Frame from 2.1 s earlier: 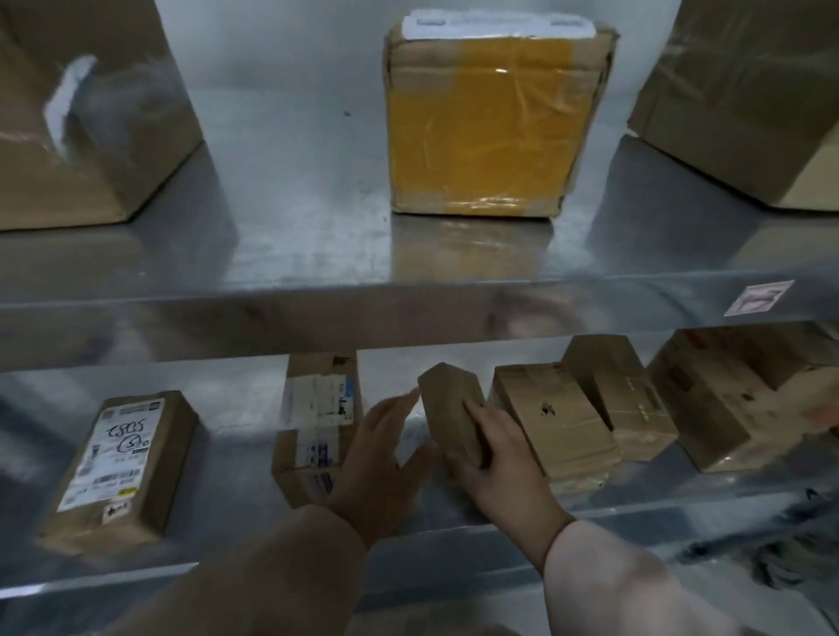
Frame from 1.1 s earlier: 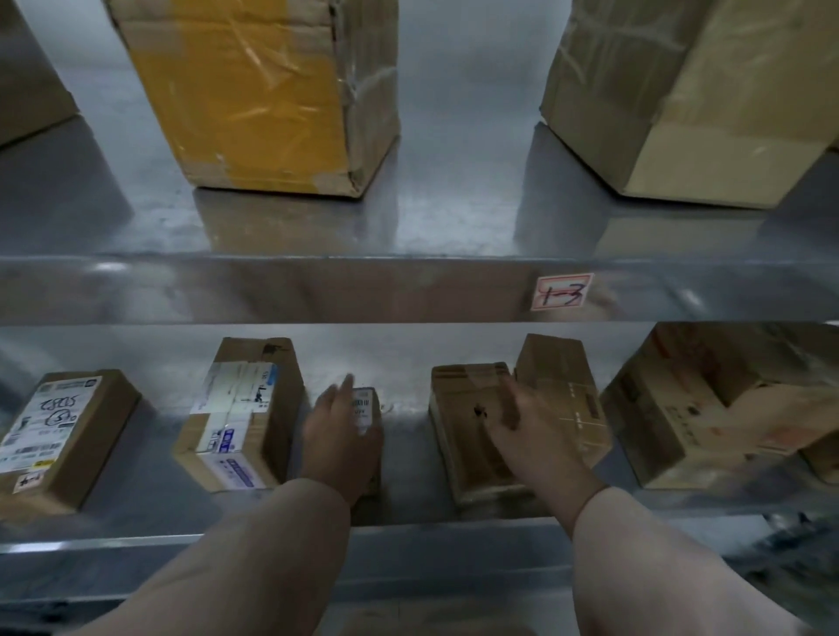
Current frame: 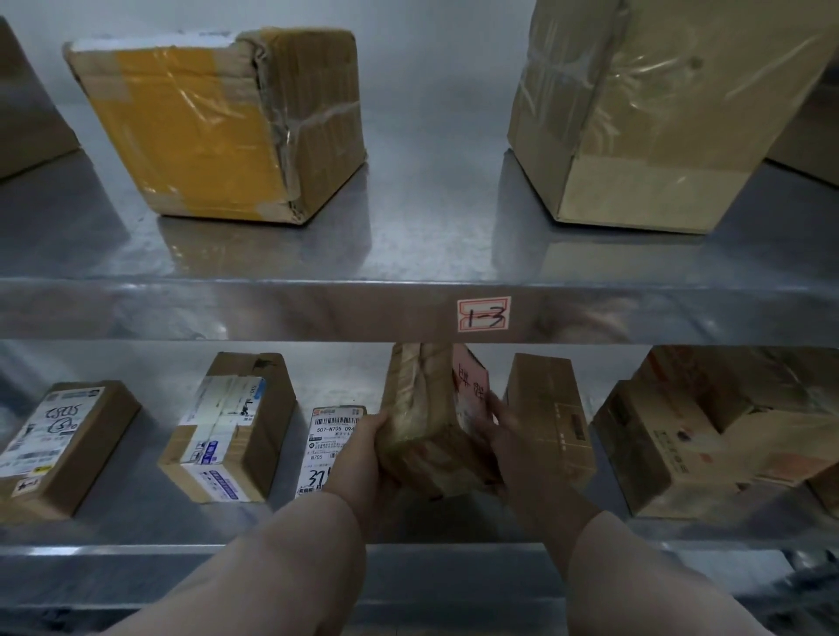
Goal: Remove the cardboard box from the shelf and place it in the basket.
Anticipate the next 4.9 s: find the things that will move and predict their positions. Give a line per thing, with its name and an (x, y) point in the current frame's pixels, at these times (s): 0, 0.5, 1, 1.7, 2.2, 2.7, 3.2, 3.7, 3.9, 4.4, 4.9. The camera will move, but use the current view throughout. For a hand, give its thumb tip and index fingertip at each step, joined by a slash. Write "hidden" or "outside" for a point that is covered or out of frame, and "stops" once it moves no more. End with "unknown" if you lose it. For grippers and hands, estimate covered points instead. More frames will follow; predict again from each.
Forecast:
cardboard box with pink note and barcode label: (437, 417) (419, 403) (136, 458) outside outside outside outside outside outside outside hidden
left hand: (403, 413)/(428, 415) (397, 422)/(392, 380) (137, 488)/(132, 448) outside outside outside outside outside outside outside outside
right hand: (464, 410)/(460, 390) (424, 432)/(440, 374) (192, 504)/(203, 420) outside outside outside outside outside outside outside unknown

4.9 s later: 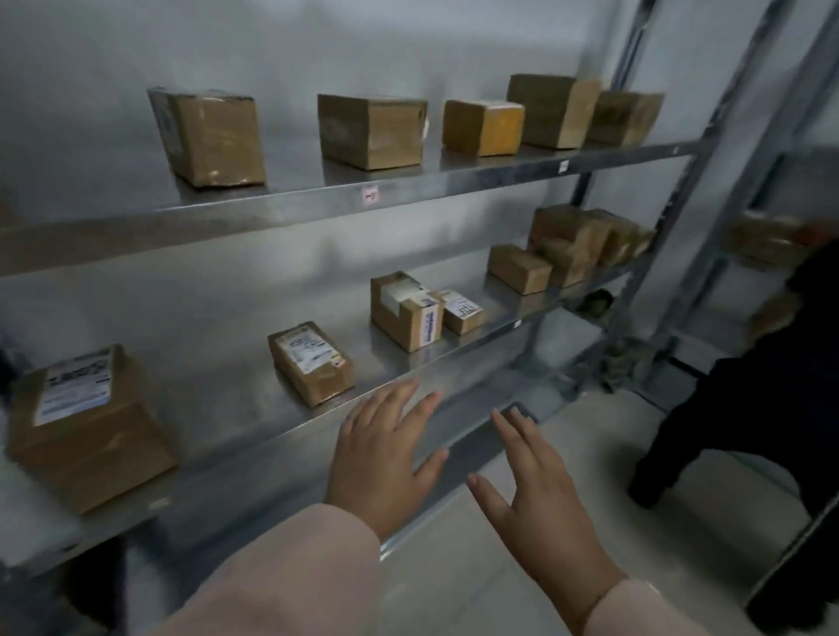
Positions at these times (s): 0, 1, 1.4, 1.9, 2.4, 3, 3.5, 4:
left hand: (444, 449)/(437, 390) (525, 289)/(517, 262) (542, 268)/(528, 249) (532, 262)/(524, 256) (523, 257)/(523, 264) (519, 278)/(507, 277) (522, 269)/(503, 257) (569, 244)/(557, 231)
right hand: (468, 473)/(496, 404) (550, 297)/(564, 274) (561, 260)/(565, 243) (540, 262)/(535, 254) (557, 239)/(541, 242) (542, 271)/(529, 254) (567, 260)/(573, 244) (589, 248)/(570, 261)

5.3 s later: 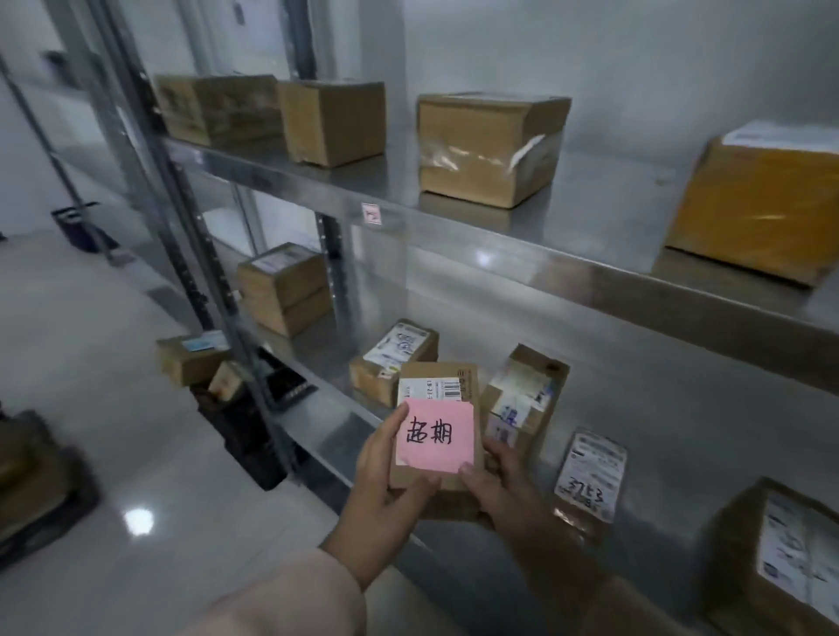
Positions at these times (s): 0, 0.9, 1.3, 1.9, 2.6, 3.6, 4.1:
printed cardboard box with pink note: (437, 435) (120, 363) (120, 320) (198, 319) (215, 328) hidden hidden
left hand: (442, 477)/(411, 403) (98, 371)/(85, 334) (104, 322)/(95, 295) (181, 306)/(191, 292) (198, 319)/(211, 306) (134, 417)/(177, 381) (315, 614)/(397, 585)
right hand: (460, 464)/(470, 439) (122, 348)/(133, 332) (122, 292)/(135, 285) (179, 286)/(197, 282) (179, 297)/(203, 290) (104, 441)/(154, 431) outside

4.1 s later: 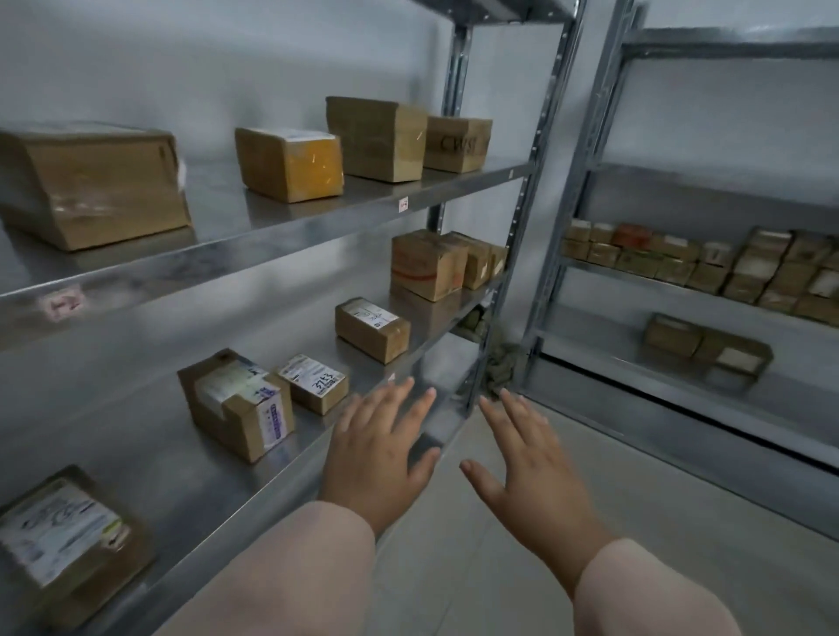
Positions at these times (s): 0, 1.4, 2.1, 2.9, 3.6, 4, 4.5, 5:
larger cardboard box with red print: (427, 264) (427, 264) (438, 269) (442, 279) (441, 268) (435, 273) (427, 279) (442, 265)
left hand: (436, 448)/(427, 388) (478, 265)/(463, 247) (441, 259)/(424, 254) (457, 270)/(439, 262) (462, 243)/(441, 250) (441, 284)/(440, 277) (435, 264)/(422, 261) (458, 236)/(444, 225)
right hand: (463, 458)/(483, 392) (493, 260)/(493, 241) (469, 243)/(465, 235) (470, 254)/(468, 257) (470, 249)/(458, 241) (469, 245)/(460, 238) (462, 262)/(445, 251) (474, 238)/(467, 225)

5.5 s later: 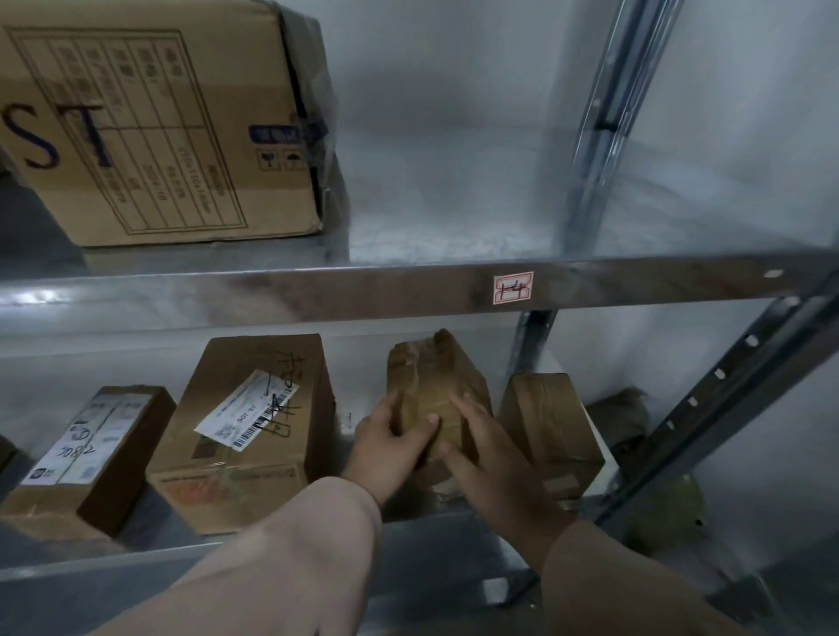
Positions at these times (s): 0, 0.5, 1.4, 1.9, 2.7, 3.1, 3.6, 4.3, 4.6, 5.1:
taped crumpled cardboard box with pink note: (435, 404) (444, 403) (427, 419) outside hidden hidden hidden outside outside outside
left hand: (438, 414)/(404, 383) (396, 407)/(405, 400) (404, 450)/(378, 380) outside unknown
right hand: (439, 440)/(448, 388) (514, 387)/(513, 361) (462, 444)/(485, 378) outside unknown

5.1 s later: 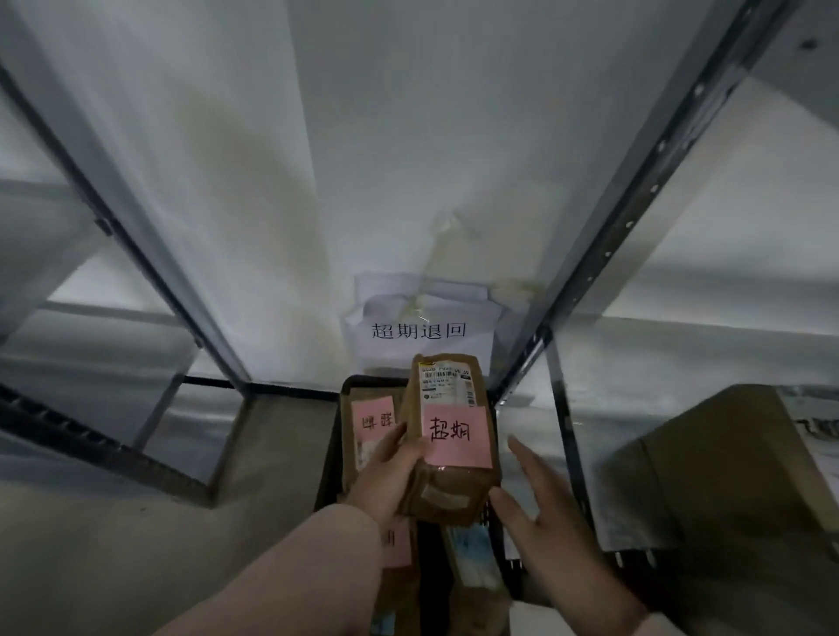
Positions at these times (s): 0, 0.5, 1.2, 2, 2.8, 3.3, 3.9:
taped crumpled cardboard box with pink note: (450, 437) (471, 426) (460, 454) (460, 454) hidden hidden hidden
left hand: (427, 436)/(414, 419) (464, 415)/(444, 409) (469, 480)/(462, 429) outside unknown
right hand: (483, 479)/(503, 433) (477, 480)/(498, 439) (482, 545)/(507, 483) outside unknown

